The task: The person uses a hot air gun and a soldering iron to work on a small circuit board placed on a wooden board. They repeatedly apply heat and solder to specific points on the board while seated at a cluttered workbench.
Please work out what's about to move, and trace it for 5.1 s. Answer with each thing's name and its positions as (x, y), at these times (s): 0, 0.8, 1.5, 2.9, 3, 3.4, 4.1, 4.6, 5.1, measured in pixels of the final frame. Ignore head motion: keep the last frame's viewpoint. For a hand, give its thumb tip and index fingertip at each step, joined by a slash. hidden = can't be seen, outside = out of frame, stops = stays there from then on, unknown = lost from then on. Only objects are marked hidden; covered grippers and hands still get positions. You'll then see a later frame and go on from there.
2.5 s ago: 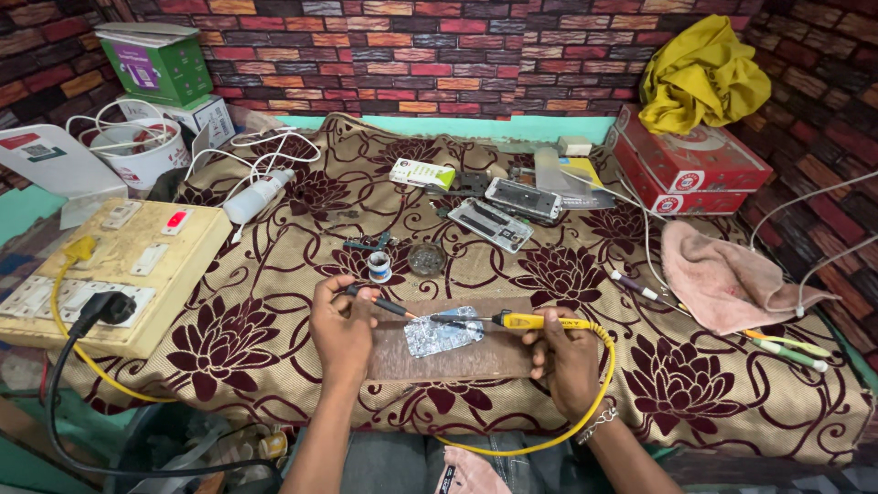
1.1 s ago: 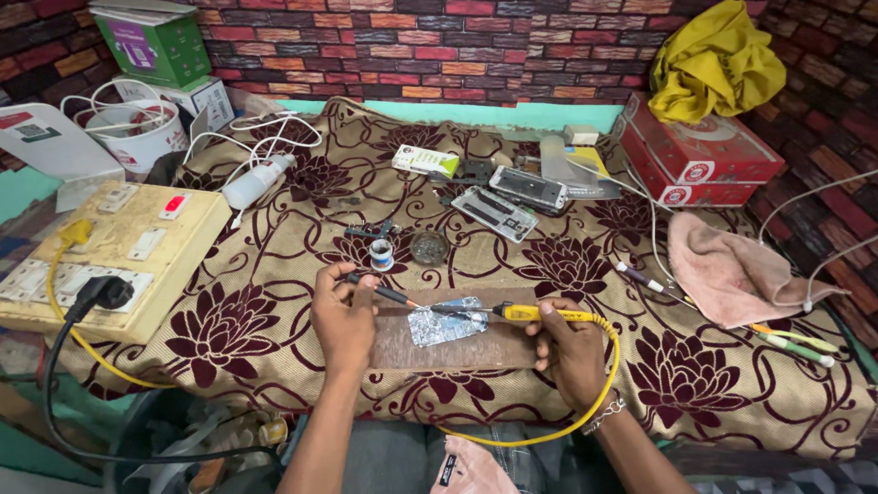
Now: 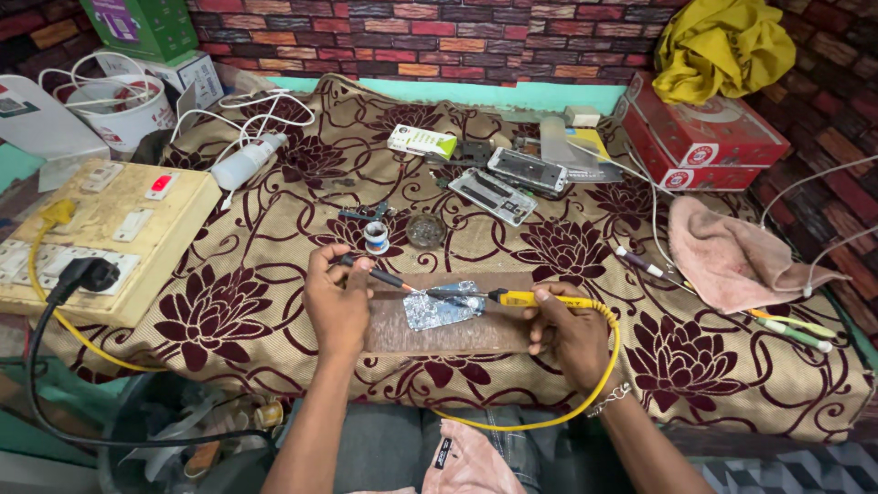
yellow soldering iron: (516, 298) (508, 306) (492, 318) (530, 300) stops
left hand: (367, 261)/(349, 248) (370, 260)/(352, 251) (368, 259)/(350, 249) (380, 259)/(364, 249) stops
right hand: (543, 293)/(534, 294) (526, 314)/(519, 301) (510, 347)/(506, 321) (559, 292)/(548, 299) stops

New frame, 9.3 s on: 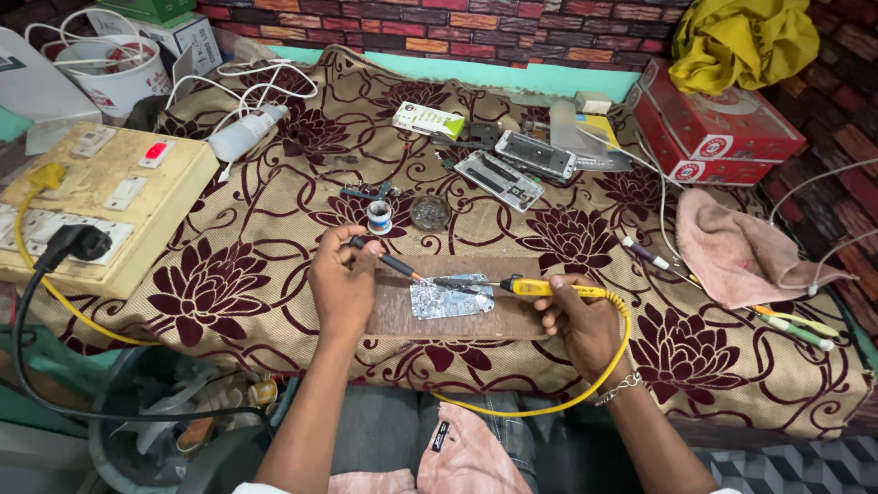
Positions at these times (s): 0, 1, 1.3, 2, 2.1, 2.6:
right hand: (558, 280)/(546, 285) (557, 280)/(545, 285) (556, 280)/(544, 284) (568, 285)/(546, 286) (574, 283)/(548, 285) (589, 280)/(555, 289)

